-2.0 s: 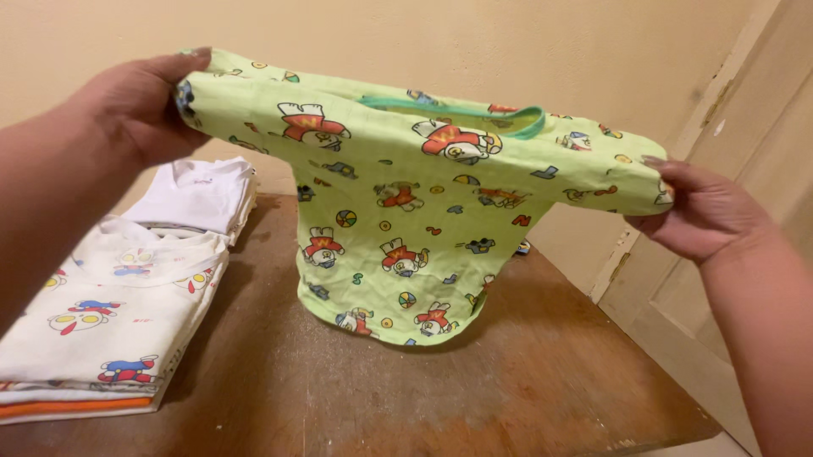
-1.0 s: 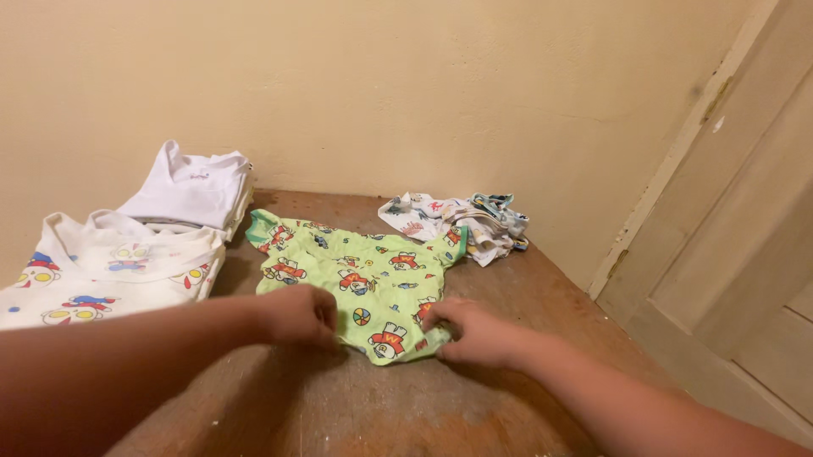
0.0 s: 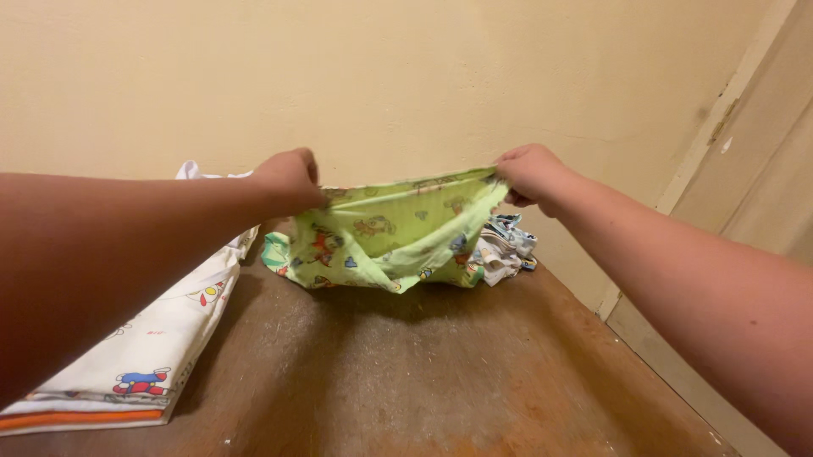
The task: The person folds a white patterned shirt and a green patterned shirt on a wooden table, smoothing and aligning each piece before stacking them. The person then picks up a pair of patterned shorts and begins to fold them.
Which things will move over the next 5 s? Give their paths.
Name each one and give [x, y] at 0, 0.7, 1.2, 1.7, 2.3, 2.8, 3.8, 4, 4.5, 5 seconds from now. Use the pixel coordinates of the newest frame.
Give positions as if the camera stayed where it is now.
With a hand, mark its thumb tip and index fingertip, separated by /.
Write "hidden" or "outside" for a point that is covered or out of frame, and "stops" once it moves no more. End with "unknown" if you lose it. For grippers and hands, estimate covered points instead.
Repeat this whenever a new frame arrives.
green patterned shirt: [384, 239] [411, 150] [410, 183] [428, 228] [425, 280] [385, 291] [423, 140] [411, 239] [387, 325] [399, 330]
left hand: [325, 199]/[310, 185] [291, 38]/[305, 45] [290, 76]/[298, 78] [322, 93]/[334, 89] [311, 199]/[319, 202] [379, 278]/[382, 282] [315, 75]/[322, 70] [291, 229]/[292, 236] [270, 357]/[273, 361] [278, 340]/[277, 345]
right hand: [497, 171]/[488, 176] [594, 68]/[578, 56] [566, 120]/[559, 118] [591, 128]/[573, 123] [469, 284]/[472, 280] [381, 301]/[402, 275] [590, 112]/[575, 102] [550, 256]/[532, 244] [548, 372]/[536, 373] [538, 337]/[518, 334]

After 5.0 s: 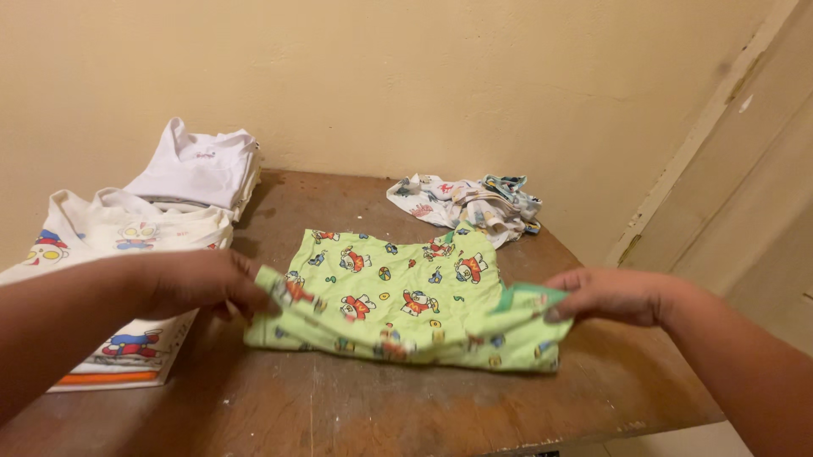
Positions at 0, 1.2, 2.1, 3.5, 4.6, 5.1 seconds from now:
green patterned shirt: [400, 302] [392, 317] [391, 297] [391, 290] [392, 295] [389, 297]
left hand: [271, 308]/[271, 312] [318, 225]/[318, 211] [340, 226]/[335, 212] [282, 364]/[330, 330] [362, 278]/[355, 260] [305, 288]/[303, 260]
right hand: [548, 316]/[526, 312] [468, 233]/[470, 241] [456, 201]/[464, 192] [552, 367]/[485, 331] [419, 279]/[432, 253] [490, 280]/[487, 260]

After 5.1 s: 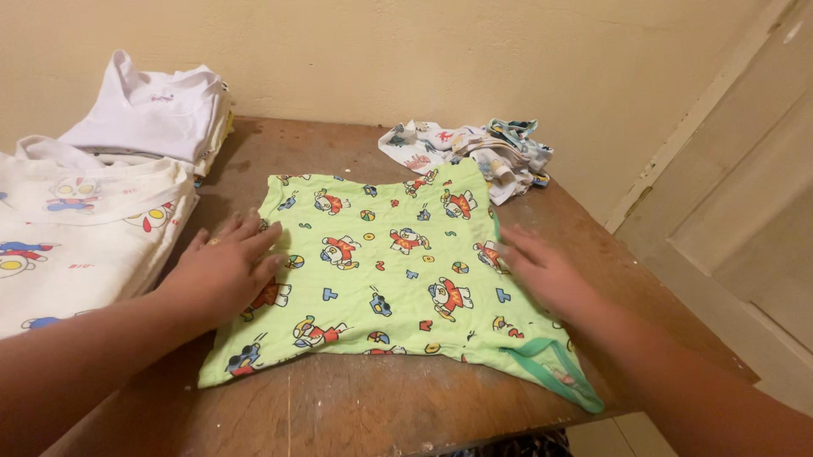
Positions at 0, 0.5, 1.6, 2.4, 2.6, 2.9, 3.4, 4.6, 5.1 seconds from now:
green patterned shirt: [381, 273] [382, 276] [387, 240] [387, 231] [387, 228] [388, 233] [388, 236] [388, 243] [390, 245]
left hand: [278, 262]/[276, 228] [270, 380]/[282, 316] [257, 219]/[250, 235] [273, 214]/[265, 221] [268, 234]/[247, 215] [264, 253]/[255, 219] [258, 260]/[255, 230] [389, 276]/[391, 245] [315, 263]/[303, 237]
right hand: [502, 255]/[498, 230] [552, 403]/[553, 358] [544, 246]/[539, 269] [522, 226]/[509, 236] [521, 258]/[517, 252] [533, 269]/[520, 253] [540, 272]/[525, 253] [402, 261]/[395, 226] [445, 266]/[475, 226]

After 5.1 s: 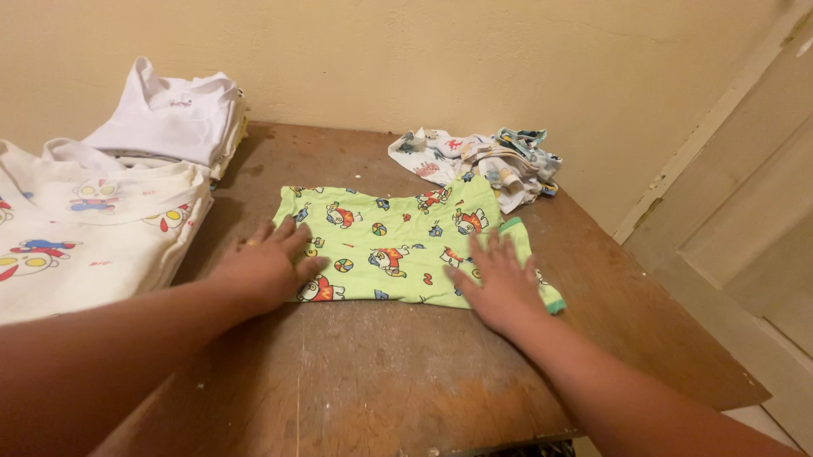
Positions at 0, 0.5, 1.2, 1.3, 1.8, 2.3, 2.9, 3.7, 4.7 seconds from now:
green patterned shirt: [396, 246] [397, 247] [395, 245] [396, 245] [396, 249] [418, 256] [413, 259] [399, 252] [392, 242]
left hand: [322, 263]/[309, 237] [292, 230]/[276, 234] [285, 224]/[260, 240] [283, 240]/[255, 249] [352, 214]/[354, 198] [483, 230]/[498, 233] [474, 242]/[485, 250] [458, 244]/[450, 233] [454, 256]/[467, 238]
right hand: [450, 268]/[481, 229] [524, 226]/[533, 226] [514, 234]/[526, 236] [513, 234]/[526, 235] [521, 244]/[523, 227] [521, 251]/[521, 220] [516, 251]/[510, 227] [512, 241]/[514, 236] [528, 259]/[523, 246]

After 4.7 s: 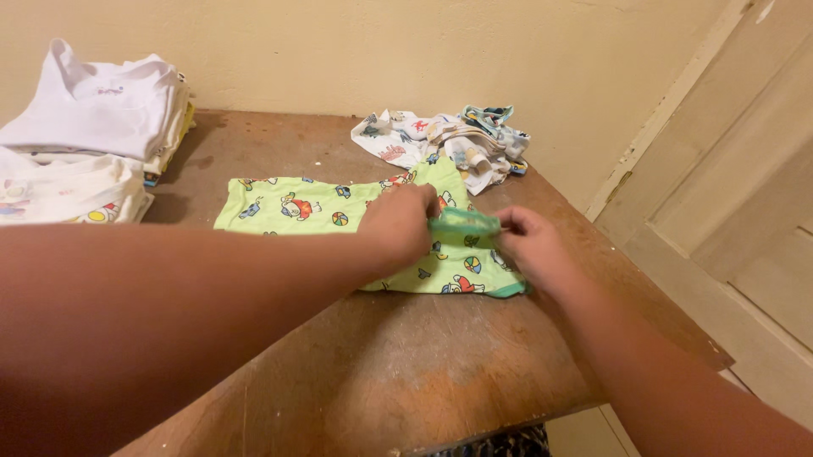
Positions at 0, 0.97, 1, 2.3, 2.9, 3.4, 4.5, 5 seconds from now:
left hand: [415, 239]/[429, 221] [425, 272]/[440, 269] [425, 273]/[439, 270] [423, 268]/[426, 268] [424, 246]/[410, 241] [416, 244]/[417, 230] [235, 244]/[232, 231] [229, 221]/[218, 242]
right hand: [493, 239]/[488, 226] [494, 236]/[489, 229] [495, 236]/[489, 229] [479, 225]/[472, 201] [484, 251]/[492, 222] [498, 255]/[490, 232] [440, 250]/[443, 244] [424, 239]/[430, 235]

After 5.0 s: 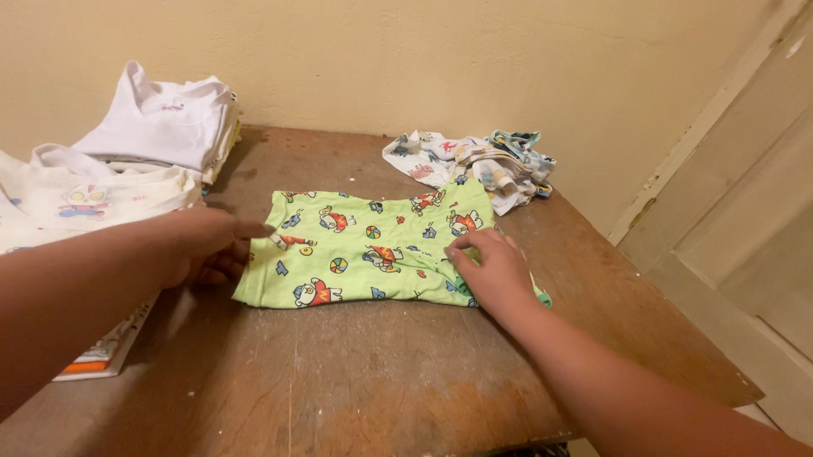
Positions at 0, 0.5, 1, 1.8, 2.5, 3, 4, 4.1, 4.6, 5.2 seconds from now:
left hand: [270, 232]/[259, 251] [263, 288]/[255, 262] [280, 246]/[244, 232] [374, 312]/[383, 271] [385, 265]/[387, 264] [360, 279]/[347, 244] [281, 244]/[283, 240] [282, 244]/[281, 236] [431, 286]/[431, 261] [327, 269]/[327, 256]
right hand: [450, 256]/[456, 253] [424, 255]/[435, 255] [420, 258]/[430, 255] [462, 306]/[468, 294] [450, 245]/[439, 229] [437, 280]/[462, 243] [428, 266]/[433, 250] [446, 266]/[449, 246] [477, 263]/[465, 244] [517, 249]/[508, 227]

